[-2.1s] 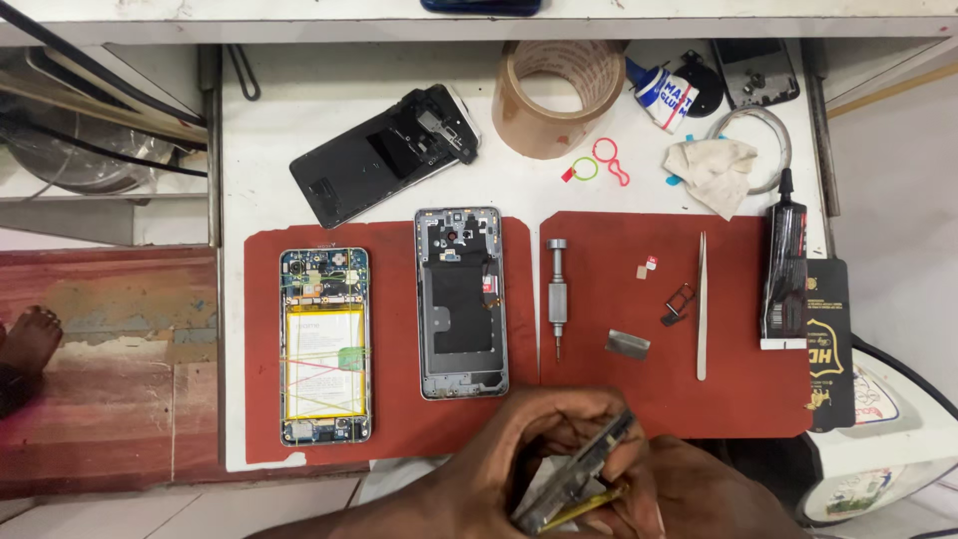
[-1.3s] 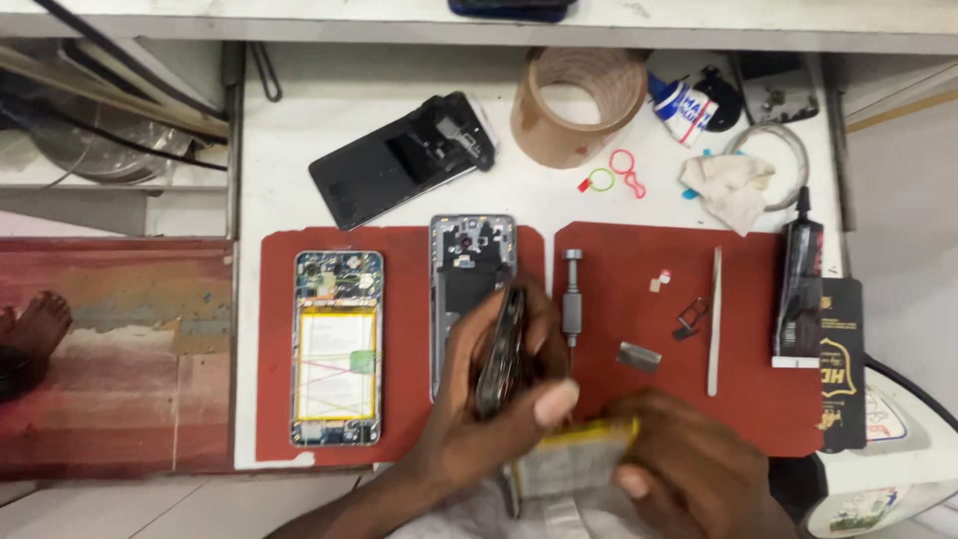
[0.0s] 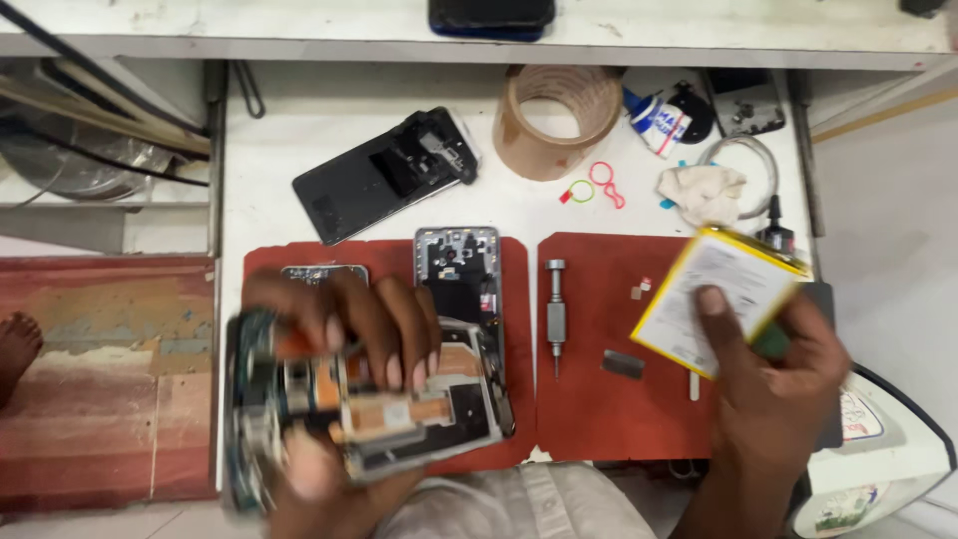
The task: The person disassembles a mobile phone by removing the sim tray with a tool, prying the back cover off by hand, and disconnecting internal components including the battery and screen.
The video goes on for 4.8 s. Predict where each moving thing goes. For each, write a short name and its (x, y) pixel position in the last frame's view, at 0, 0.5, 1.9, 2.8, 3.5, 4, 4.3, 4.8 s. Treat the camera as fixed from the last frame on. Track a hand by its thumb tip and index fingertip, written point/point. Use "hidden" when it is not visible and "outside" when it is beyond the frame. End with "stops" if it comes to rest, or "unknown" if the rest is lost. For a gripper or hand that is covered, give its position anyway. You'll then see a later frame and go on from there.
phone frame with circuit board: (374, 404) (440, 339) (512, 320) (482, 317) (478, 325) (420, 339) (457, 320) (472, 326)
yellow-edged phone battery: (718, 304) (622, 309) (591, 308) stops
left hand: (276, 370)/(340, 348) (315, 245)/(423, 196) (462, 258)/(543, 181) (413, 325)/(475, 210) (485, 370)/(512, 244) (343, 372)/(381, 239) (435, 365)/(486, 232) (478, 352)/(511, 274)
right hand: (713, 290)/(730, 287) (636, 304)/(646, 285) (499, 386)/(518, 352) (491, 385)/(496, 373) (501, 388)/(502, 369) (580, 325)/(575, 328) (480, 415)/(497, 366) (501, 381)/(508, 374)

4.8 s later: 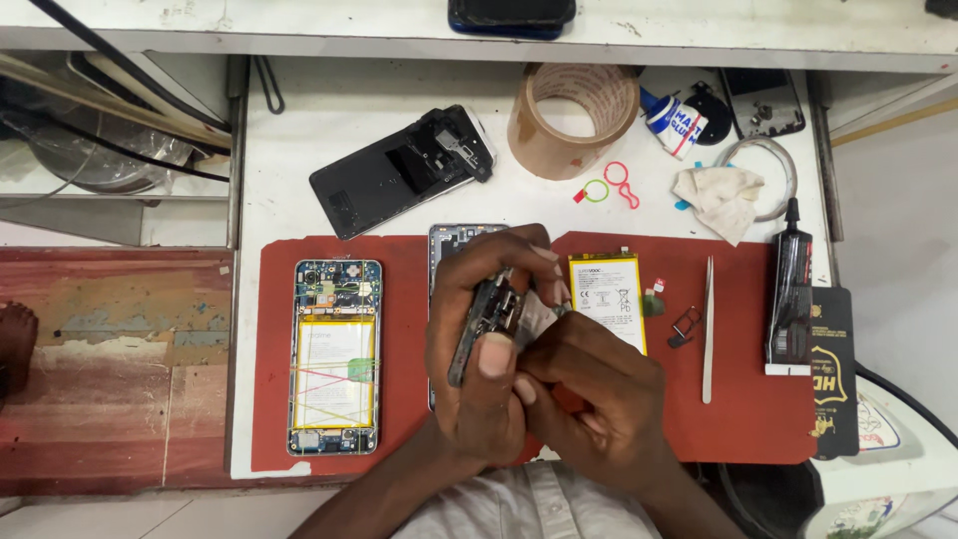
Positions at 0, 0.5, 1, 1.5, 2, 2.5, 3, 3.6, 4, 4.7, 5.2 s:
phone frame with circuit board: (491, 317) (494, 312) (489, 299) (511, 298) (523, 283) (493, 293) (501, 271) (500, 277) (507, 279) (522, 320) (510, 290)
left hand: (498, 343)/(531, 266) (457, 319)/(493, 243) (456, 254)/(464, 190) (506, 252)/(528, 190) (516, 276)/(540, 264) (484, 266)/(525, 267) (527, 265)/(545, 239) (544, 275)/(546, 282) (550, 285)/(543, 276) (562, 330)/(577, 317) (555, 292)/(555, 240)
right hand: (515, 375)/(523, 368) (556, 342)/(546, 363) (606, 348)/(589, 331) (515, 352)/(531, 345) (536, 334)/(555, 343) (552, 339)/(552, 364) (518, 390)/(519, 362) (530, 377)/(537, 384) (535, 376)/(547, 363) (528, 438)/(542, 441) (518, 436)/(535, 387)

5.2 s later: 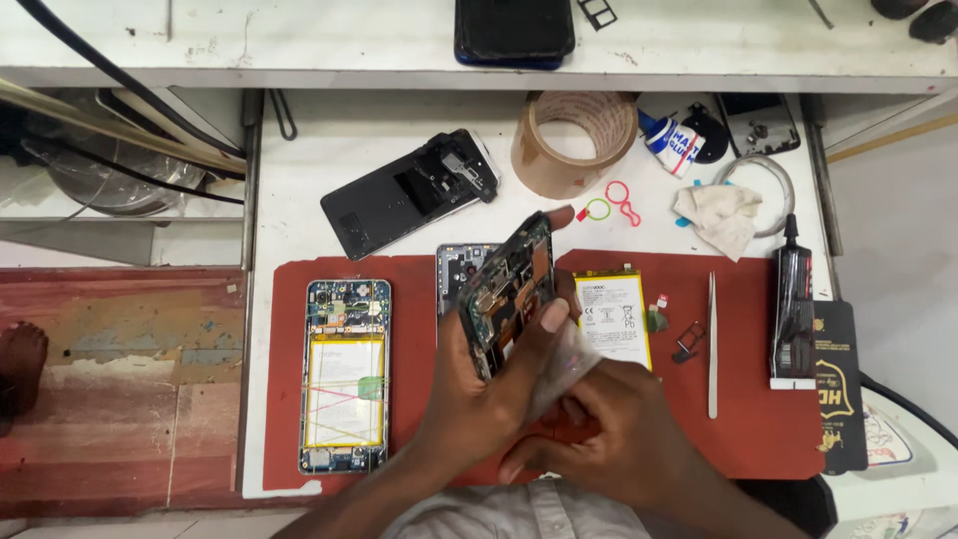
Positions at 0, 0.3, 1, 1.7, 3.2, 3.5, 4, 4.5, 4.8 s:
phone frame with circuit board: (512, 307) (548, 289) (554, 318) (523, 320) (522, 305) (513, 303) (506, 302) (498, 302) (497, 302)
left hand: (555, 308)/(554, 258) (590, 333)/(572, 254) (577, 387)/(570, 340) (517, 335)/(554, 335) (522, 341)/(537, 352) (513, 342)/(518, 374) (500, 343)/(535, 346) (491, 338)/(520, 331) (507, 337)/(538, 348)
right hand: (523, 450)/(539, 401) (554, 410)/(551, 386) (574, 430)/(575, 437) (624, 403)/(621, 390) (559, 400)/(563, 369) (566, 399)/(574, 370) (542, 417)/(557, 380) (567, 352)/(581, 316) (565, 346)/(580, 319)

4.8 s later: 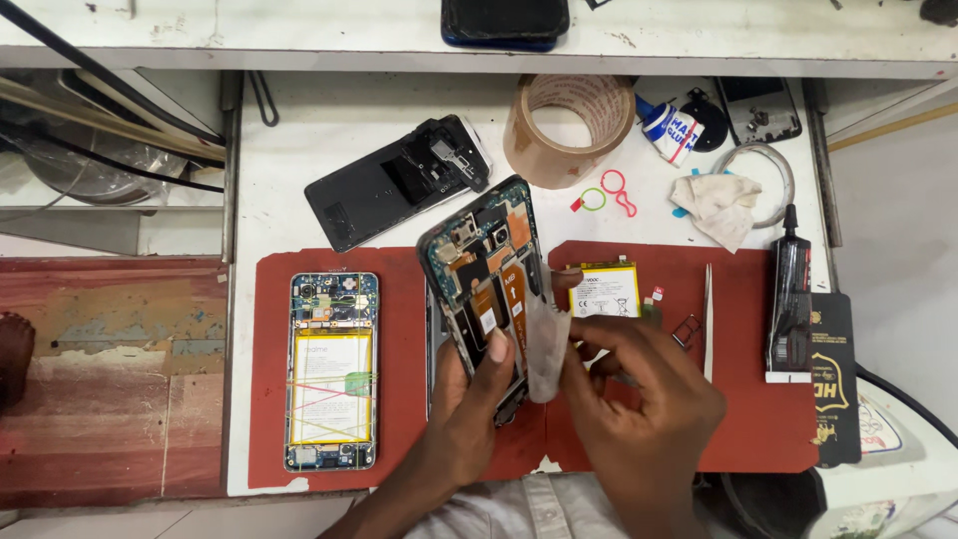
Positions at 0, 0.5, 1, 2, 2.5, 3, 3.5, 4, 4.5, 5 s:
phone frame with circuit board: (491, 296) (486, 292) (490, 292) (490, 293) (490, 300) (487, 296) (498, 299) (513, 304) (552, 313) (552, 320)
left hand: (501, 333)/(533, 344) (475, 323)/(500, 317) (505, 324)/(529, 322) (523, 325)/(533, 321) (529, 315)/(529, 319) (519, 290)/(521, 299) (519, 277)/(510, 266) (544, 286)/(516, 256) (537, 287)/(470, 199) (496, 308)/(539, 271)
right hand: (561, 342)/(576, 316) (558, 329)/(568, 312) (537, 375)/(547, 339) (555, 330)/(569, 313) (550, 336)/(570, 320) (538, 356)/(566, 326) (552, 368)/(560, 333) (549, 360)/(547, 333) (592, 332)/(580, 315) (593, 341)/(583, 325)

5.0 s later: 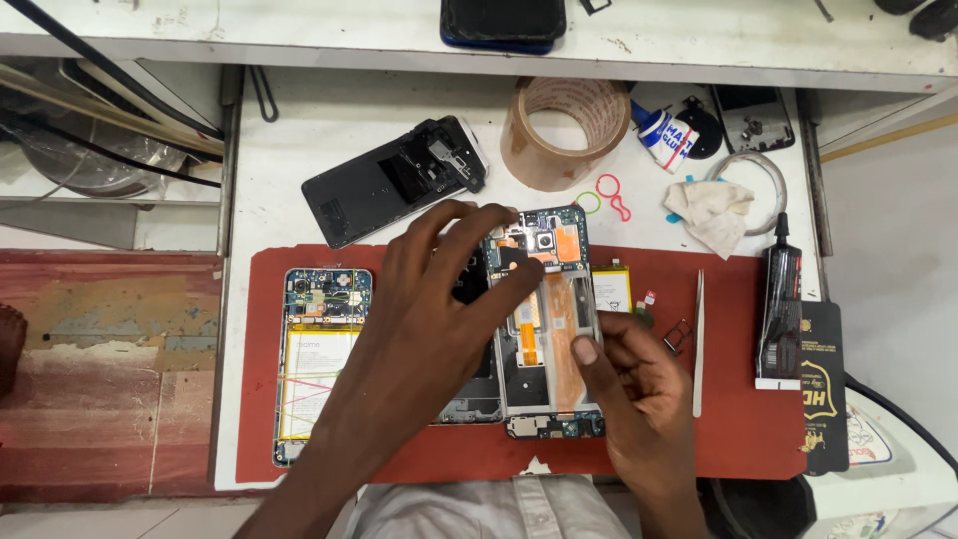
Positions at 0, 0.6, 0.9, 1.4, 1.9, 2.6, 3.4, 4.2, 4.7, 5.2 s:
phone frame with circuit board: (545, 322) (550, 321) (551, 315) (543, 315) (571, 301) (561, 332) (497, 280) (522, 283) (545, 283) (583, 274)
left hand: (488, 309)/(531, 272) (483, 302)/(543, 261) (502, 337)/(557, 289) (521, 365)/(552, 327) (559, 454)/(577, 411) (484, 312)/(509, 244) (532, 276)/(425, 176) (565, 318)/(467, 172) (589, 319)/(480, 182) (570, 324)/(484, 172)
right hand: (585, 343)/(575, 327) (586, 350)/(578, 328) (592, 340)/(588, 321) (587, 345)/(588, 320) (605, 331)/(607, 304) (626, 340)/(597, 321) (524, 414)/(540, 339) (570, 387)/(567, 318) (611, 387)/(592, 315) (663, 373)/(650, 283)

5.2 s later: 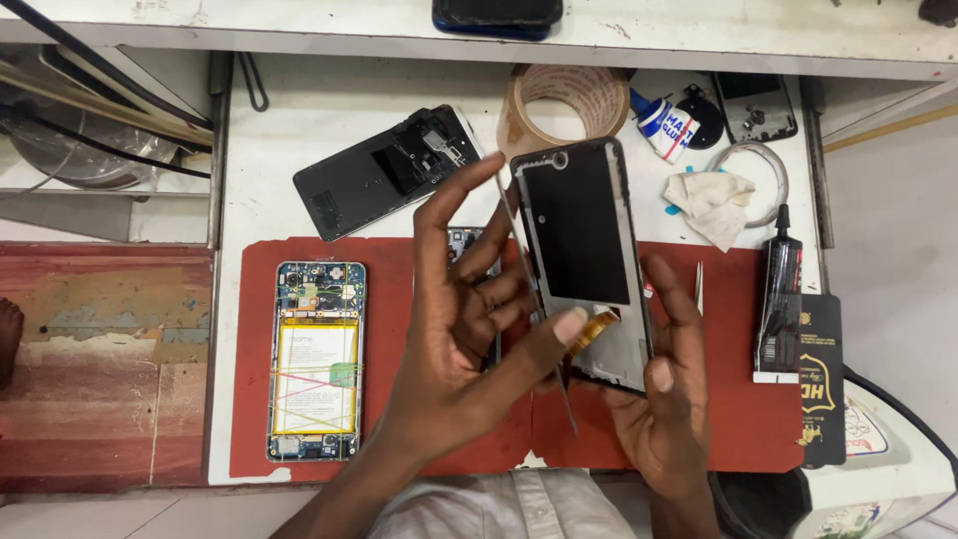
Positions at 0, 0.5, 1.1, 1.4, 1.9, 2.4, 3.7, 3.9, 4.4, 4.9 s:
phone frame with circuit board: (584, 266) (591, 274) (657, 277) (650, 273) (614, 281) (563, 303) (556, 385) (466, 340) (448, 323) (447, 325)
phone screen panel with silver back: (536, 296) (497, 283) (415, 309) (444, 316) (455, 317) (514, 246) stops
left hand: (571, 319)/(483, 162) (477, 297)/(445, 176) (406, 273)/(353, 184) (425, 282)/(399, 205) (438, 288)/(410, 219) (447, 271)/(457, 229) (417, 280)/(537, 193) (338, 245)/(451, 168) (305, 262)/(418, 179) (325, 251)/(428, 188)
right hand: (666, 368)/(652, 276) (641, 352)/(627, 282) (725, 333)/(682, 277) (731, 318)/(683, 276) (698, 329)/(661, 291) (649, 356)/(610, 300) (625, 392)/(601, 388) (658, 346)/(655, 331) (620, 375)/(645, 349) (626, 389)/(654, 370)

